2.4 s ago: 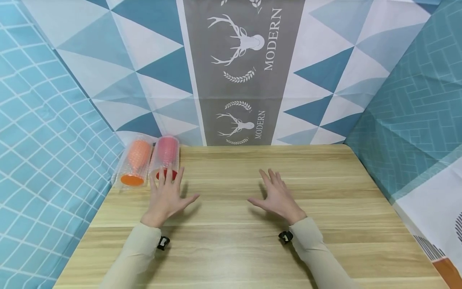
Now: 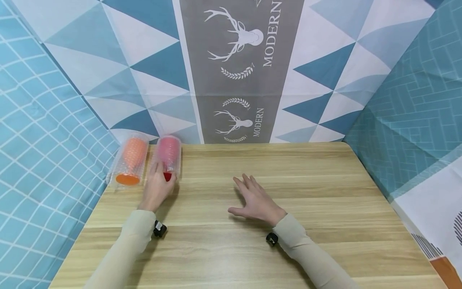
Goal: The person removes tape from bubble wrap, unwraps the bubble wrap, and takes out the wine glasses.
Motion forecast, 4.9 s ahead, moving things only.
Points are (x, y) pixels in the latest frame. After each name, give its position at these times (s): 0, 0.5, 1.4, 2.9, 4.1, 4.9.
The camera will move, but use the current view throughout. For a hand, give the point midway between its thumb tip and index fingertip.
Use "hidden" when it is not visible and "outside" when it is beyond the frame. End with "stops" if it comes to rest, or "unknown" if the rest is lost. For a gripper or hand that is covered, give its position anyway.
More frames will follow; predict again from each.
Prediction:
red plastic wine glass: (167, 157) (180, 163) (211, 179) (225, 182) (231, 190) (230, 194)
clear bubble wrap sheet: (166, 160) (179, 166) (209, 181) (224, 184) (228, 192) (227, 196)
left hand: (163, 168) (174, 174) (206, 194) (218, 201) (207, 186) (211, 183)

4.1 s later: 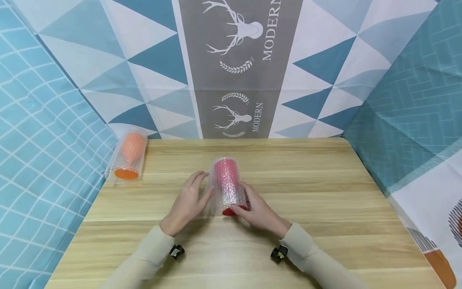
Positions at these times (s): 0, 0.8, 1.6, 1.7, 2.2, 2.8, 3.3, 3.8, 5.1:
red plastic wine glass: (230, 185) (228, 189) (231, 189) (231, 189) (237, 190) (241, 192) (241, 194) (236, 198) (237, 201)
clear bubble wrap sheet: (227, 187) (226, 191) (229, 191) (229, 191) (235, 193) (239, 194) (239, 196) (236, 199) (237, 203)
left hand: (206, 181) (209, 178) (218, 182) (219, 182) (226, 184) (233, 186) (228, 184) (218, 177) (231, 182)
right hand: (230, 193) (230, 200) (233, 199) (233, 197) (236, 177) (237, 172) (239, 177) (236, 182) (236, 171)

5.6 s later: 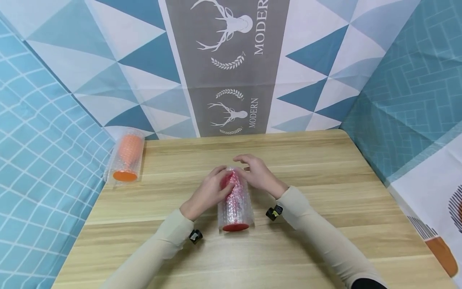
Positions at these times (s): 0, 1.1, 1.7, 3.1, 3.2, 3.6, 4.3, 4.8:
right hand: (229, 165) (233, 169) (238, 170) (245, 172) (245, 173) (247, 174) (247, 167) (234, 164)

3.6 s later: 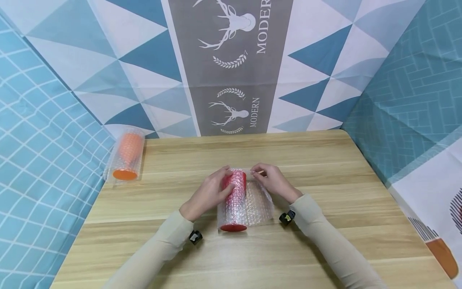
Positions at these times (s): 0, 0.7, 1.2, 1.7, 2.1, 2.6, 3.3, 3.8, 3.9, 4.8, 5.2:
left hand: (229, 180) (229, 180) (232, 180) (233, 179) (234, 180) (232, 180) (231, 181) (231, 181) (232, 180) (240, 188) (239, 187)
right hand: (248, 174) (248, 167) (235, 163) (235, 170) (239, 171) (243, 173) (246, 172) (246, 172) (246, 172) (243, 166) (241, 168)

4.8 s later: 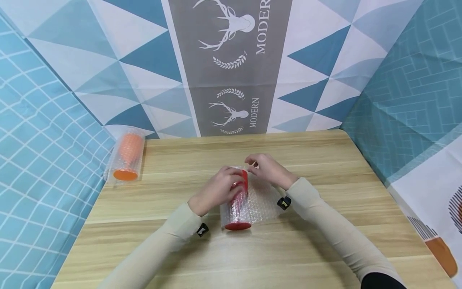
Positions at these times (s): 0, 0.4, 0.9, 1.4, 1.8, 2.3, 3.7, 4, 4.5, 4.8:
right hand: (243, 166) (240, 168) (240, 171) (243, 170) (246, 171) (249, 172) (242, 158) (238, 163) (243, 166) (247, 167)

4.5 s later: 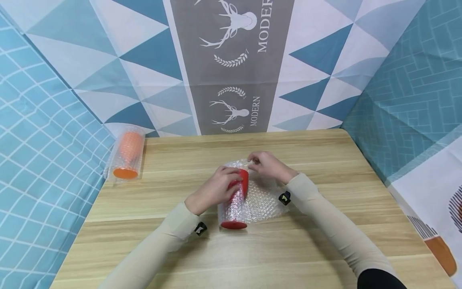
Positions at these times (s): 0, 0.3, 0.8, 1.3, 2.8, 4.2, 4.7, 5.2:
right hand: (244, 165) (248, 166) (254, 164) (258, 158) (252, 170) (253, 163) (243, 173) (242, 174)

